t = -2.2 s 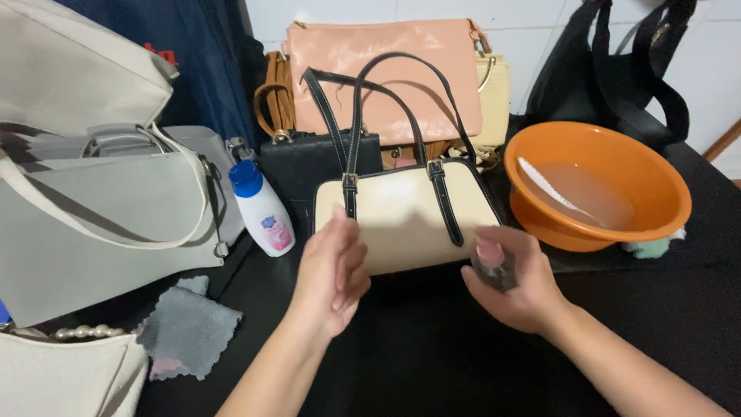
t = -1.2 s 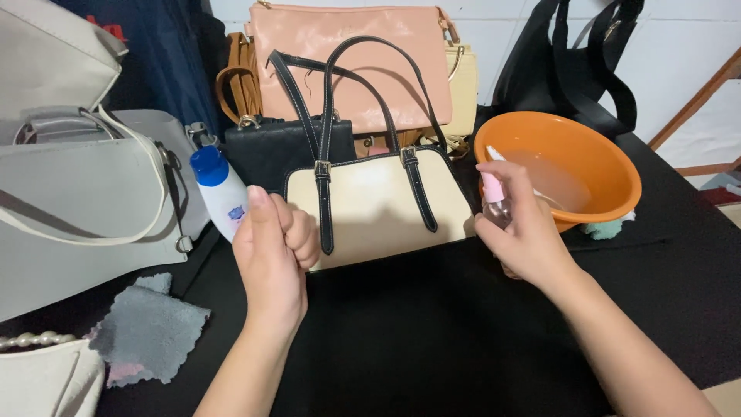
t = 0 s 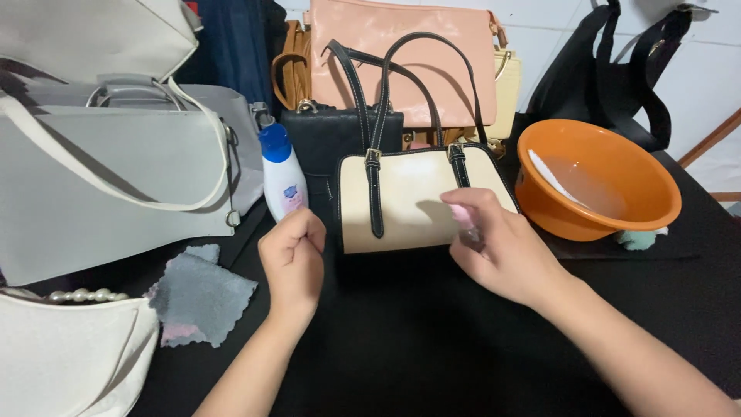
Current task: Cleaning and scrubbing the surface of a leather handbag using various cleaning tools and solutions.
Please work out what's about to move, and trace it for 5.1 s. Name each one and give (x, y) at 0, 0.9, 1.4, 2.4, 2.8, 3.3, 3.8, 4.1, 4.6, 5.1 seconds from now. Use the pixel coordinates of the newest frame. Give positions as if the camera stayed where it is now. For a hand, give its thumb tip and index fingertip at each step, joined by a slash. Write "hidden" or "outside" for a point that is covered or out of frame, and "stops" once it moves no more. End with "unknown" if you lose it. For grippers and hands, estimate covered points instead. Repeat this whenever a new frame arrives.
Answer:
small clear spray bottle with pink nozzle: (470, 232) (696, 243) (720, 273) (713, 279) stops
left hand: (299, 239)/(323, 252) (306, 241)/(295, 250) (297, 229)/(288, 246) (273, 213)/(269, 210) (393, 254)/(397, 230) (408, 255)/(417, 196) (406, 254)/(409, 207) (402, 250)/(402, 220) (392, 247)/(390, 222) (396, 240)/(385, 203)
right hand: (462, 243)/(451, 199) (679, 222)/outside (718, 249)/outside (453, 222)/(433, 198) (436, 250)/(426, 213) (430, 242)/(424, 214) (443, 238)/(428, 229) (444, 233)/(447, 202) (455, 235)/(447, 225) (456, 221)/(461, 210)

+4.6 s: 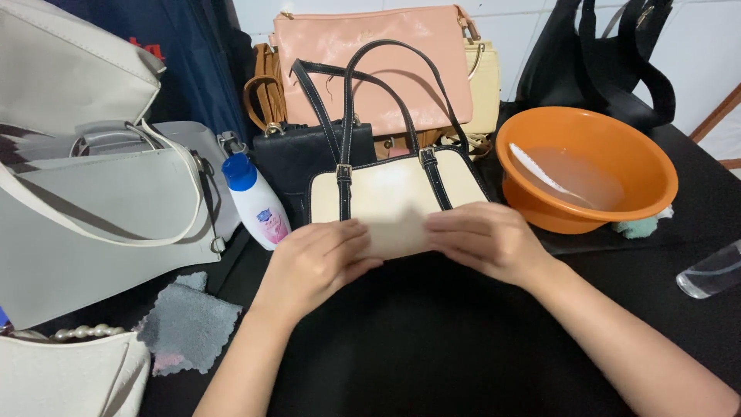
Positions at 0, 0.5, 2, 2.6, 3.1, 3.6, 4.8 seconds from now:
left hand: (375, 264)/(369, 240) (378, 257)/(364, 220) (399, 229)/(356, 174) (398, 241)/(399, 210) (392, 241)/(379, 227) (400, 269)/(365, 202) (374, 247)/(368, 235)
right hand: (435, 247)/(426, 238) (435, 233)/(440, 221) (405, 227)/(419, 155) (415, 256)/(407, 214) (457, 244)/(445, 222) (417, 269)/(423, 189) (381, 276)/(373, 217)

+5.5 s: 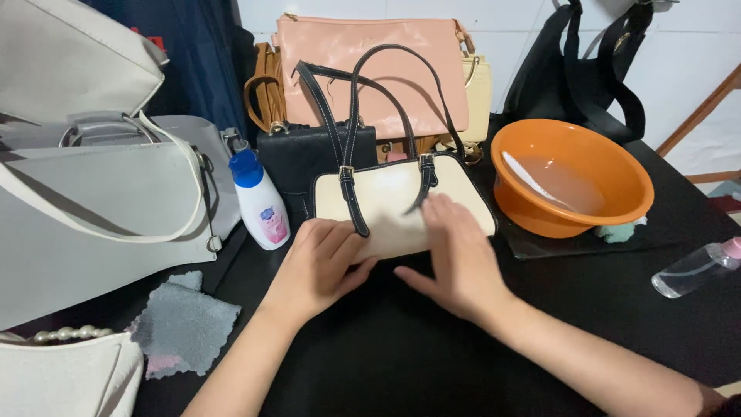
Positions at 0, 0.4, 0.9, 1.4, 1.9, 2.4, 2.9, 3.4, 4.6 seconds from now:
white bottle with blue cap: (261, 202) (261, 202) (261, 202) (261, 202) (261, 202) (261, 202) (261, 202) (261, 202) (310, 261)
left hand: (376, 257)/(360, 249) (370, 260)/(357, 250) (370, 270)/(356, 256) (369, 277)/(360, 255) (365, 272)/(352, 246) (380, 239)/(345, 187) (411, 286)/(345, 217) (236, 126)/(233, 176) (363, 259)/(354, 231)
right hand: (396, 272)/(421, 202) (403, 283)/(402, 226) (428, 220)/(437, 177) (379, 213)/(386, 148) (374, 235)/(362, 202) (375, 238)/(369, 198) (371, 242)/(362, 202) (368, 239)/(361, 203) (365, 208)/(357, 192)

